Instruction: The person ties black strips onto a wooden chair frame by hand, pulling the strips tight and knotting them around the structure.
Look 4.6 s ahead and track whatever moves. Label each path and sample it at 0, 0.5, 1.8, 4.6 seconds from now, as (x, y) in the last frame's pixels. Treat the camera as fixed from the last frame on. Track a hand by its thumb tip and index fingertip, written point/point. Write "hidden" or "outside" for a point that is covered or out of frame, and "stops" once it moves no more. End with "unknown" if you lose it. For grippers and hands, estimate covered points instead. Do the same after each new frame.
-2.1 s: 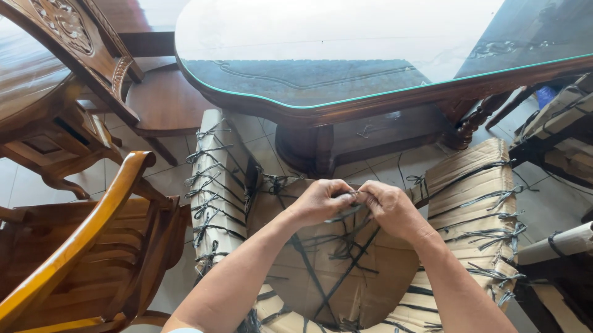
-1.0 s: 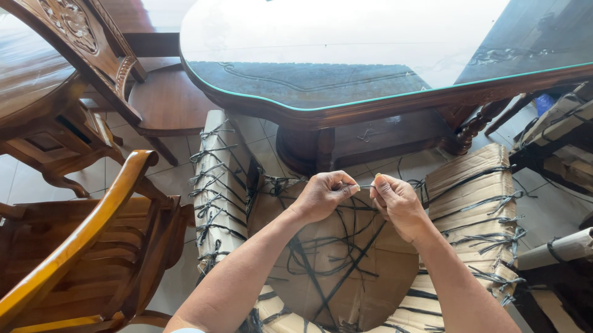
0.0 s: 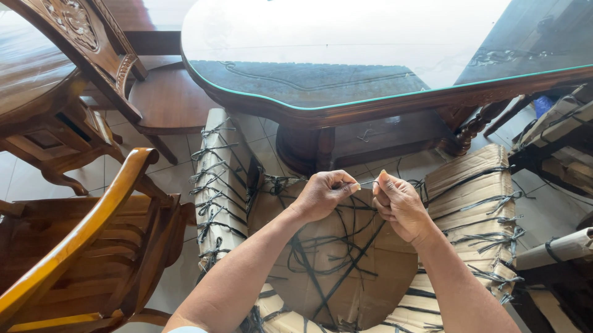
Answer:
left hand: (356, 190)/(358, 189) (354, 190)/(355, 190) (357, 190)/(360, 189) (348, 260)/(349, 264)
right hand: (384, 171)/(377, 193) (370, 183)/(372, 187) (395, 168)/(386, 191) outside/(511, 330)

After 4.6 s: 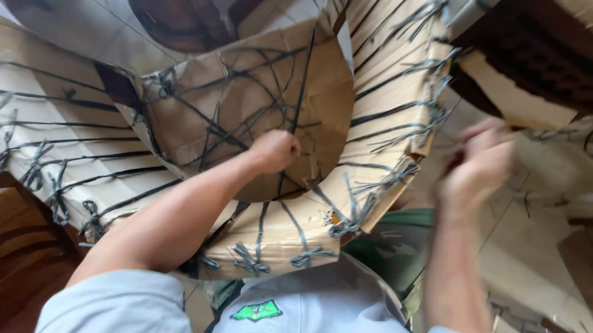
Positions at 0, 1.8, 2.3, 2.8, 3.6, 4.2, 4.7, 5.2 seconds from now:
black plastic strip: (295, 150) (303, 209) (358, 250) (389, 230) (401, 213) (392, 235) (400, 232) (420, 245)
left hand: (291, 154)/(295, 156) (313, 228)/(290, 225) (368, 280)/(376, 261) (363, 263)/(376, 259) (375, 262)/(371, 255) (373, 249)/(358, 248) (370, 248)/(367, 242) (364, 237)/(359, 235)

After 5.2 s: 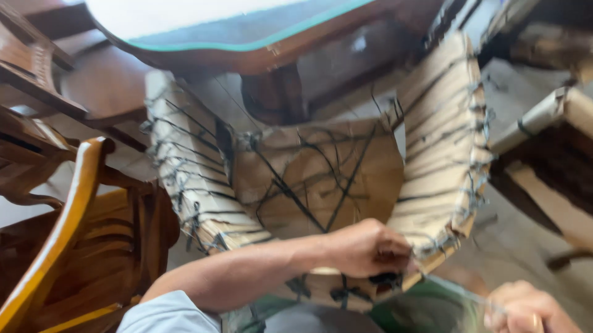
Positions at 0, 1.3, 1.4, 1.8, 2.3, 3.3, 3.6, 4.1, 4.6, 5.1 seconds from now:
black plastic strip: (451, 287) (404, 264) (408, 272) (404, 246) (395, 237) (373, 232) (377, 249) (404, 272) (387, 234) (388, 229)
left hand: (404, 266)/(400, 265) (420, 260)/(409, 261) (424, 254)/(410, 259) (422, 229)/(406, 240) (416, 218)/(406, 239) (393, 242)/(387, 239) (381, 244)/(368, 238) (418, 249)/(410, 260) (411, 266)/(412, 263) (413, 253)/(412, 245)
right hand: (521, 307)/(510, 309) (406, 279)/(398, 280) (414, 273)/(407, 278) (409, 256)/(418, 247) (411, 242)/(409, 231) (414, 239)/(408, 242) (431, 266)/(426, 269) (448, 294)/(442, 304) (447, 255)/(434, 228) (413, 255)/(414, 251)

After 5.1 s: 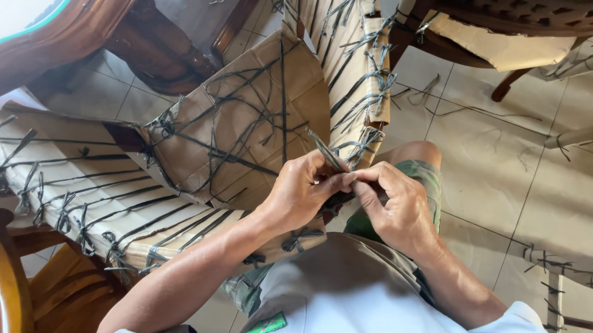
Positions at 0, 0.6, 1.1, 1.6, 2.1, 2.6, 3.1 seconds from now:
black plastic strip: (334, 161) (352, 163) (348, 183) (345, 179) (347, 189) (346, 197) (365, 213)
left hand: (350, 180)/(348, 172) (344, 193)/(337, 165) (341, 186)/(340, 176) (344, 186)/(338, 188) (335, 185)/(331, 195) (325, 189)/(326, 191) (255, 141)/(253, 142)
right hand: (350, 184)/(350, 178) (355, 177)/(358, 172) (351, 179)/(348, 175) (352, 182)/(350, 188) (358, 191)/(361, 192) (368, 188)/(371, 193) (402, 179)/(421, 158)

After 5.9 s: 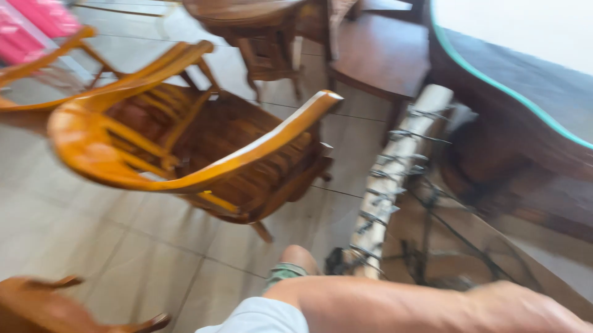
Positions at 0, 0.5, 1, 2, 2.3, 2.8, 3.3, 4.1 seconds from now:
left hand: outside outside (589, 272)/(570, 273) outside outside outside outside outside

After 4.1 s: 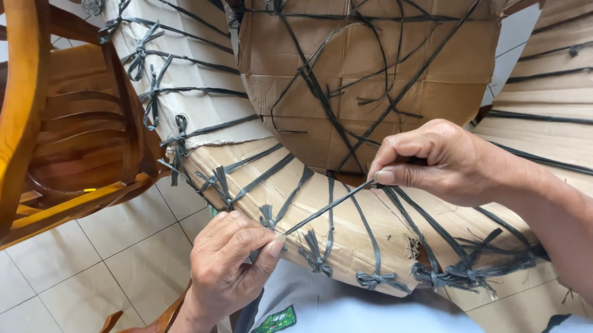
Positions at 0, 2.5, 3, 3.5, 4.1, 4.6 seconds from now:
black plastic strip: (326, 208) (386, 134) (422, 15) outside (382, 43) hidden
right hand: (381, 182)/(379, 188) (401, 132)/(404, 130) outside/(439, 4) (441, 30)/(439, 39) (412, 72)/(413, 69) outside

